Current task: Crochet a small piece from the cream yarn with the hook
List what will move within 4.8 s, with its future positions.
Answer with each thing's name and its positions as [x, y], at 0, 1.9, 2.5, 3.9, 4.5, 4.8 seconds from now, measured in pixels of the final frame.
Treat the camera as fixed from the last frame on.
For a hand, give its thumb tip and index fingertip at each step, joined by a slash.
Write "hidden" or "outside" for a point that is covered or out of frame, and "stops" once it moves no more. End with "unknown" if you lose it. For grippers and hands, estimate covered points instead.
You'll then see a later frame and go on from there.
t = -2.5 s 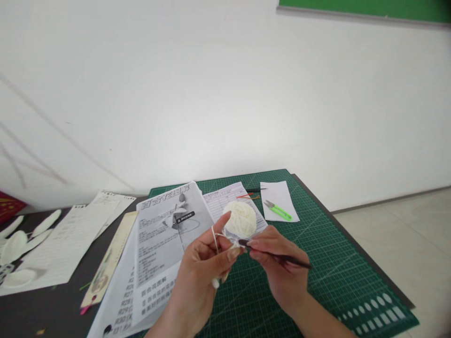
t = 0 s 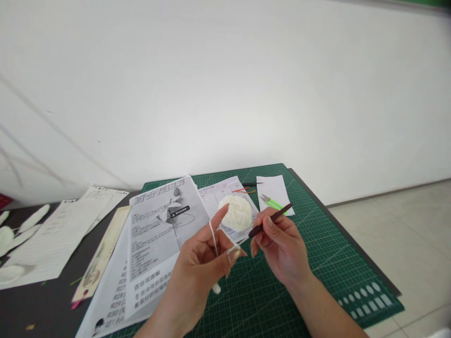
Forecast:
dark-handled crochet hook: [261, 226] [263, 270] [247, 280] [259, 225] [262, 271] [265, 253]
small cream crocheted piece: [223, 269] [219, 258] [216, 259] [222, 263] [223, 261] [215, 263]
left hand: [242, 247]/[228, 208] [228, 239]/[211, 211] [223, 237]/[202, 204] [235, 242]/[226, 213] [232, 237]/[217, 208] [229, 239]/[220, 209]
right hand: [265, 217]/[259, 227] [250, 263]/[242, 257] [246, 280]/[230, 270] [257, 219]/[253, 221] [249, 257]/[241, 251] [250, 252]/[247, 246]

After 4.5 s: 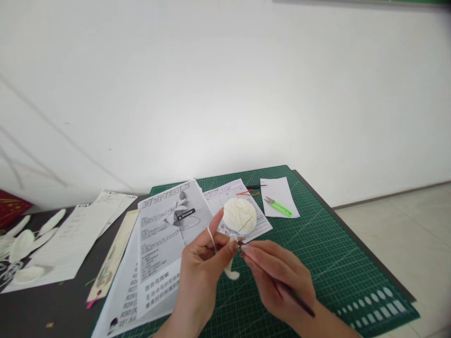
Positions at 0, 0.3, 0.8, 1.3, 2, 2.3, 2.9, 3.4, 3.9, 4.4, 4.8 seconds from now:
dark-handled crochet hook: [266, 272] [269, 255] [276, 244] [276, 246] [281, 256] [283, 260] [271, 250] [255, 237] stops
small cream crocheted piece: [229, 263] [221, 265] [210, 278] [205, 284] [205, 297] [203, 299] [208, 303] [220, 285] [223, 284] [224, 279] [225, 283]
left hand: [237, 239]/[222, 211] [234, 241]/[225, 212] [234, 254]/[228, 211] [228, 277]/[238, 224] [226, 296]/[245, 238] [219, 301]/[244, 241] [234, 299]/[245, 249] [244, 267]/[243, 226] [246, 263]/[245, 225] [244, 259]/[242, 221] [243, 264]/[235, 213]
right hand: [254, 259]/[246, 252] [255, 253]/[251, 248] [273, 247]/[270, 242] [279, 250]/[273, 246] [282, 261]/[276, 262] [285, 269]/[277, 270] [276, 240]/[270, 245] [256, 231]/[250, 236] [253, 234]/[249, 237] [254, 231]/[250, 232] [254, 236]/[251, 235]

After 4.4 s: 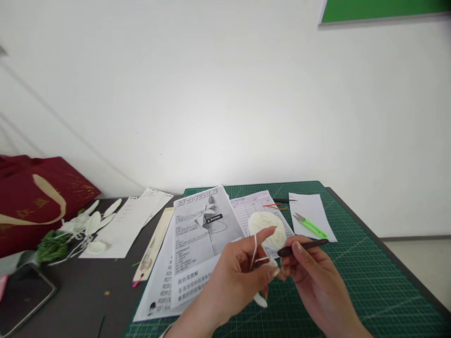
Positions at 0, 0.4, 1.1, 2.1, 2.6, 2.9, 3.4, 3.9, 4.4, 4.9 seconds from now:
dark-handled crochet hook: [291, 250] [292, 253] [286, 250] [314, 275] [299, 253] [295, 252] [311, 254] [313, 255] [306, 254] [307, 254]
small cream crocheted piece: [261, 286] [261, 291] [261, 287] [265, 277] [255, 280] [259, 295] [261, 303] [261, 305] stops
left hand: [284, 271]/[277, 232] [282, 276]/[269, 223] [286, 271]/[270, 225] [281, 254]/[258, 219] [282, 259]/[263, 221] [287, 272]/[271, 230] [291, 283]/[279, 242] [290, 284]/[279, 242] [289, 292]/[284, 242] [289, 294]/[285, 244]
right hand: [293, 244]/[287, 245] [293, 249]/[288, 248] [290, 245]/[283, 245] [293, 268]/[294, 259] [304, 252]/[296, 251] [304, 243]/[297, 250] [318, 245]/[309, 256] [320, 244]/[311, 255] [311, 241]/[307, 254] [311, 241]/[308, 254]

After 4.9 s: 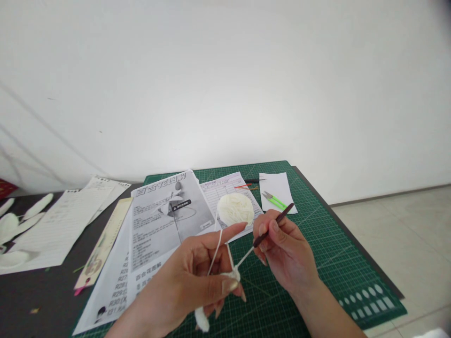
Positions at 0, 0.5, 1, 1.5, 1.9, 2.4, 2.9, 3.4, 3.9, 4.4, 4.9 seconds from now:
dark-handled crochet hook: [265, 235] [281, 244] [295, 261] [285, 292] [264, 277] [259, 267] [250, 275] [270, 277] [289, 250] [259, 224] [254, 226]
small cream crocheted piece: [211, 300] [212, 300] [216, 283] [219, 269] [218, 254] [220, 253] [217, 252] [219, 252] [210, 277] [221, 264] [219, 243]
left hand: [244, 279]/[246, 227] [243, 280]/[245, 228] [242, 265]/[238, 221] [236, 251]/[230, 214] [226, 235]/[205, 201] [230, 235]/[208, 200] [224, 234]/[207, 200] [225, 237]/[222, 207] [233, 262]/[236, 270] [231, 243]/[233, 214] [225, 235]/[235, 218]
right hand: [270, 221]/[266, 234] [287, 240]/[277, 249] [281, 264]/[267, 264] [261, 288]/[249, 282] [251, 277]/[246, 271] [247, 265]/[237, 261] [240, 277]/[230, 273] [256, 269]/[246, 266] [282, 255]/[273, 256] [260, 215]/[254, 220] [255, 217]/[249, 223]

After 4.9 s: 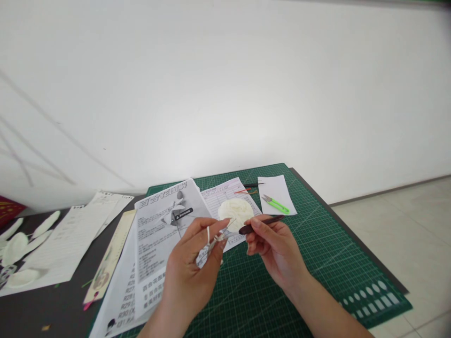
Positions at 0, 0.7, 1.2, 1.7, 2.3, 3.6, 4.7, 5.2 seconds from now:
dark-handled crochet hook: [252, 228] [255, 227] [259, 263] [263, 244] [271, 244] [271, 242] [262, 237] [263, 236]
small cream crocheted piece: [221, 246] [225, 253] [218, 257] [207, 264] [201, 275] [206, 283] stops
left hand: [226, 239]/[234, 222] [233, 237]/[221, 215] [231, 234]/[218, 210] [229, 241]/[219, 209] [228, 257]/[225, 217] [236, 262]/[223, 214] stops
right hand: [253, 220]/[249, 226] [253, 223]/[248, 224] [247, 260]/[234, 254] [259, 247]/[254, 242] [270, 250]/[267, 247] [275, 243]/[270, 241] [268, 232]/[263, 234] [269, 231]/[264, 235]

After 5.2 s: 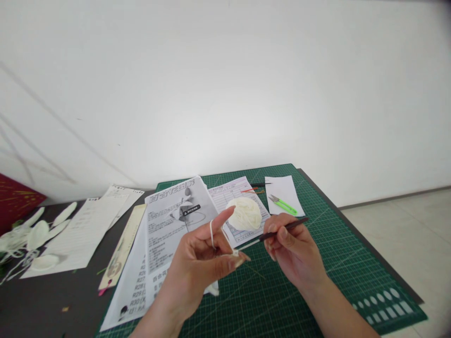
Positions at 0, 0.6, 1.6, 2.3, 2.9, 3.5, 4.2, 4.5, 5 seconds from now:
dark-handled crochet hook: [273, 234] [272, 235] [272, 237] [262, 231] [261, 229] [262, 227] [265, 269] [269, 237] [269, 234]
small cream crocheted piece: [217, 277] [217, 278] [217, 279] [226, 267] [232, 260] [231, 268] [230, 267] [226, 270] [227, 280]
left hand: [246, 256]/[234, 210] [247, 263]/[236, 213] [242, 267]/[238, 217] [250, 247]/[238, 211] [248, 242]/[232, 205] [248, 244]/[235, 211] [246, 239]/[230, 206] [249, 248]/[236, 213] [255, 263]/[255, 247]
right hand: [279, 230]/[274, 233] [279, 228]/[275, 233] [279, 228]/[275, 234] [265, 224]/[258, 225] [264, 221]/[258, 226] [266, 220]/[260, 225] [253, 264]/[249, 255] [269, 239]/[264, 239] [274, 223]/[269, 233]

